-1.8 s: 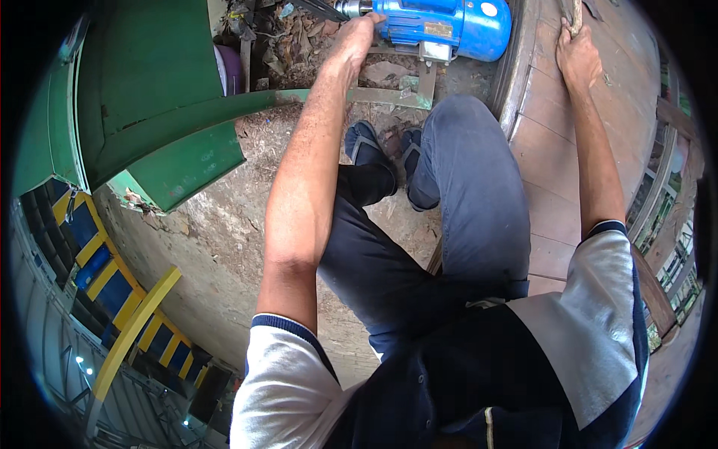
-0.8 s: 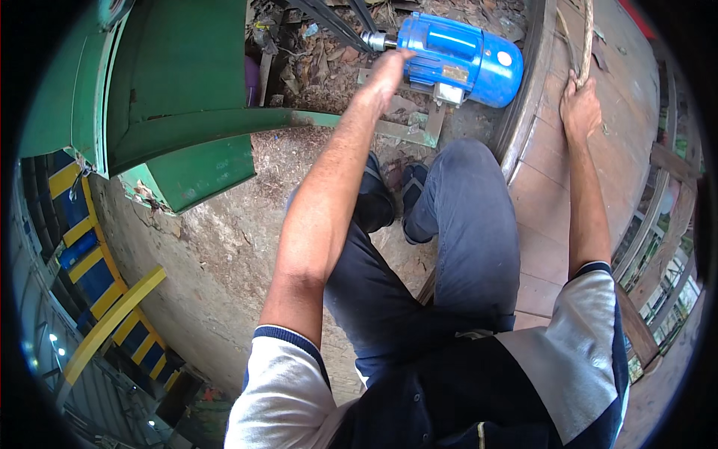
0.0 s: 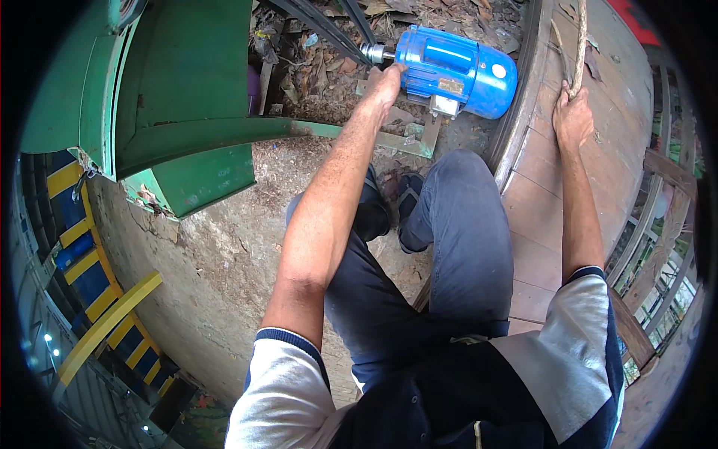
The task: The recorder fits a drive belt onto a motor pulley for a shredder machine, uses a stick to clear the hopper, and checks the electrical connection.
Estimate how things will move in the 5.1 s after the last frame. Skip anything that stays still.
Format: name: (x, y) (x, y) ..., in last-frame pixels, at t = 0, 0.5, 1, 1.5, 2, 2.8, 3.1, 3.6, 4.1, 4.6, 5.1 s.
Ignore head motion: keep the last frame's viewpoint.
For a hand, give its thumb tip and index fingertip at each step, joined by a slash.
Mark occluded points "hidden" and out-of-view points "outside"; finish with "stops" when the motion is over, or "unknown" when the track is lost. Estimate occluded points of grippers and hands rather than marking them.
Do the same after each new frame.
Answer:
black drive belts: (326, 27) (326, 27) (322, 26) (321, 25) (318, 26) (318, 26) (317, 22) (313, 20) (309, 19) (316, 24) (316, 24)
left hand: (402, 64)/(391, 67) (390, 64)/(376, 62) (359, 50)/(334, 47) (355, 39)/(346, 38) (354, 38)/(345, 43) (356, 36)/(340, 37) (357, 31)/(338, 27) (361, 32)/(342, 29) (357, 29)/(336, 26) (437, 91)/(409, 46) (434, 87)/(397, 42)

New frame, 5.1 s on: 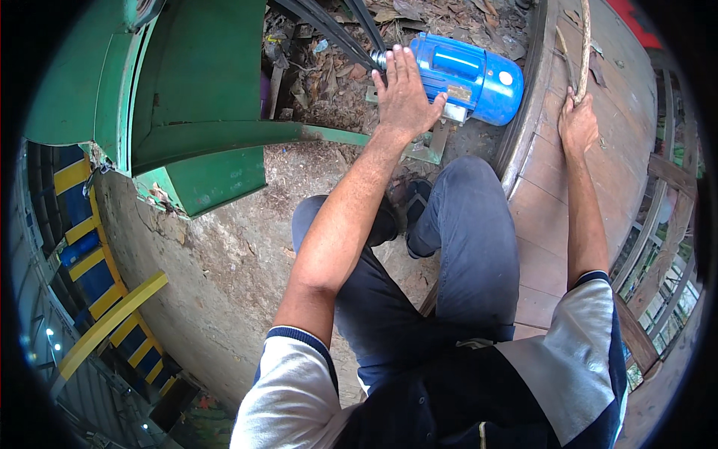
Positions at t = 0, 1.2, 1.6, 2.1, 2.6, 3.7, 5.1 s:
long wooden stick: (586, 47) (585, 47) (586, 48) (584, 47) (582, 53) (582, 57) (37, 153)
short thin wooden stick: (567, 57) (566, 57) (567, 58) (565, 57) (565, 58) hidden (49, 182)
left hand: (443, 95)/(407, 50) (442, 99)/(420, 54) (440, 94)/(418, 50) (437, 100)/(416, 56) (424, 87)/(418, 105) (221, 287)/(220, 291) (127, 306)/(142, 306)
right hand: (569, 91)/(580, 103) (568, 90)/(580, 103) (569, 91)/(581, 102) (567, 90)/(579, 102) (574, 88)/(584, 101) (569, 132)/(579, 129) (67, 234)/(71, 215)

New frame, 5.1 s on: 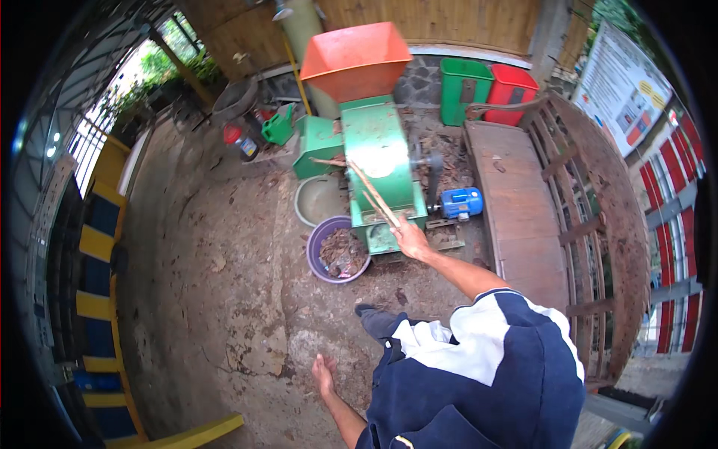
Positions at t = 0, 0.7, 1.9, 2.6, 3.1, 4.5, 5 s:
long wooden stick: (375, 195) (271, 217) (214, 144) (295, 198) (270, 185) (240, 274) (241, 281)
left hand: (317, 355)/(328, 358) (238, 349)/(243, 354) (204, 221)/(201, 231) (255, 155)/(253, 169) (291, 125)/(293, 133) (340, 178)/(352, 172) (302, 187)/(311, 180)
right hand: (393, 230)/(399, 223) (287, 242)/(293, 238) (221, 161)/(223, 157) (271, 219)/(278, 223) (243, 195)/(244, 201) (219, 266)/(218, 272) (220, 272)/(219, 278)

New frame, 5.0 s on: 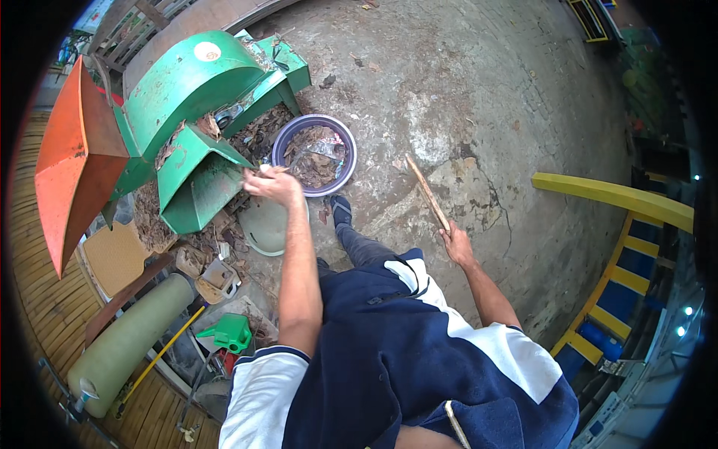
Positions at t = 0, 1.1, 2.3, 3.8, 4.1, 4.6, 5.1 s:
long wooden stick: (430, 196) (288, 249) (436, 227) (452, 141) (466, 153) (473, 161) (473, 87)
left hand: (262, 166)/(246, 169) (246, 305)/(250, 308) (163, 164)/(148, 176) (301, 125)/(275, 116) (309, 230)/(306, 227) (409, 335)/(403, 334) (435, 185)/(423, 180)
right hand: (442, 231)/(449, 227) (343, 272)/(337, 259) (438, 256)/(444, 252) (466, 170)/(470, 168) (481, 178)/(484, 174) (492, 182)/(495, 177) (489, 113)/(491, 109)

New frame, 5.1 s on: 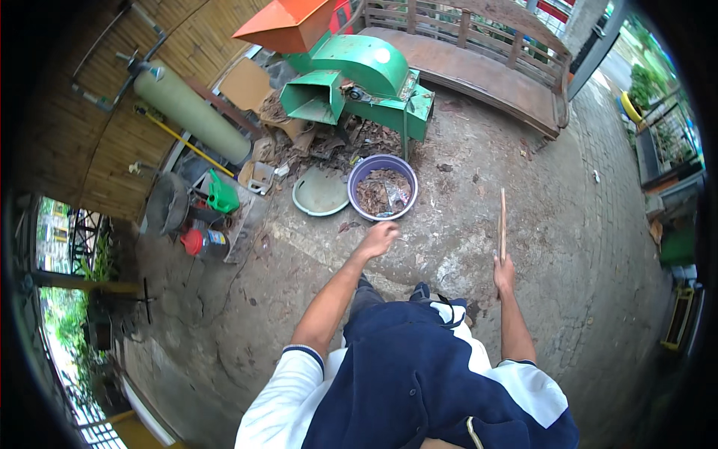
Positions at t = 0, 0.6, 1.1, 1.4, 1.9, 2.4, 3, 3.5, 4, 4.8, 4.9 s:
long wooden stick: (503, 227) (486, 164) (482, 241) (517, 297) (466, 222) (489, 237) (482, 188) (432, 146) (460, 173) (435, 141) (443, 142)
short thin wooden stick: hidden (459, 213) (413, 216) (389, 217) (356, 220) (339, 115) (359, 106) (341, 100) (358, 116) (386, 135) (396, 122)
left hand: (398, 234)/(397, 229) (450, 227)/(450, 232) (347, 292)/(342, 293) (329, 343)/(327, 347) (353, 236)/(350, 237) (339, 135)/(338, 141) (356, 116)/(355, 123) (343, 111)/(340, 117) (356, 132)/(354, 137) (375, 151)/(372, 153) (383, 137)/(379, 139)
right hand: (497, 257)/(502, 258) (465, 192)/(463, 194) (483, 263)/(488, 261) (513, 313)/(518, 315) (476, 248)/(482, 245) (484, 257)/(491, 261) (481, 213)/(488, 216) (445, 178)/(452, 179) (464, 203)/(470, 203) (443, 171)/(450, 171) (447, 171)/(454, 173)

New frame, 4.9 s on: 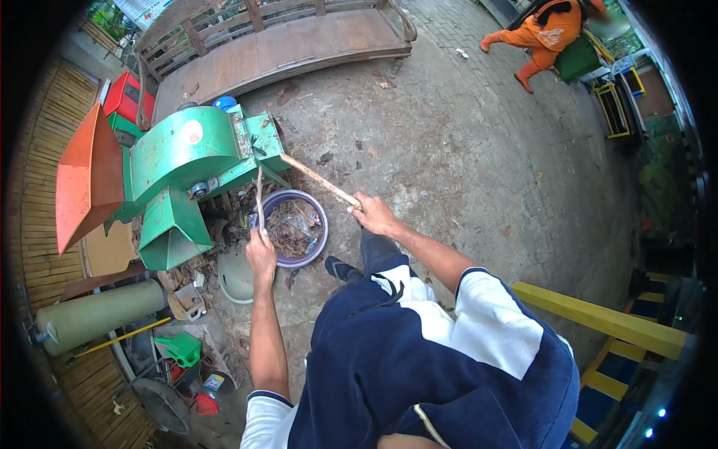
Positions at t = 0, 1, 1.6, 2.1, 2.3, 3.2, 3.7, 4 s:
long wooden stick: (322, 182) (368, 112) (372, 122) (297, 96) (278, 107) (259, 130) (254, 134) (256, 150)
short thin wooden stick: (260, 199) (257, 158) (246, 165) (110, 423) (103, 444) (121, 445) hidden hidden
left hand: (263, 229)/(260, 230) (269, 178)/(265, 184) (255, 187)/(255, 195) (127, 424)/(130, 425) (112, 391)/(116, 392) unknown
right hand: (351, 211)/(356, 203) (394, 136)/(398, 132) (397, 142)/(399, 139) (324, 118)/(329, 113) (305, 125)/(313, 119) (272, 145)/(286, 138) (268, 146)/(281, 138) (275, 162)/(286, 155)

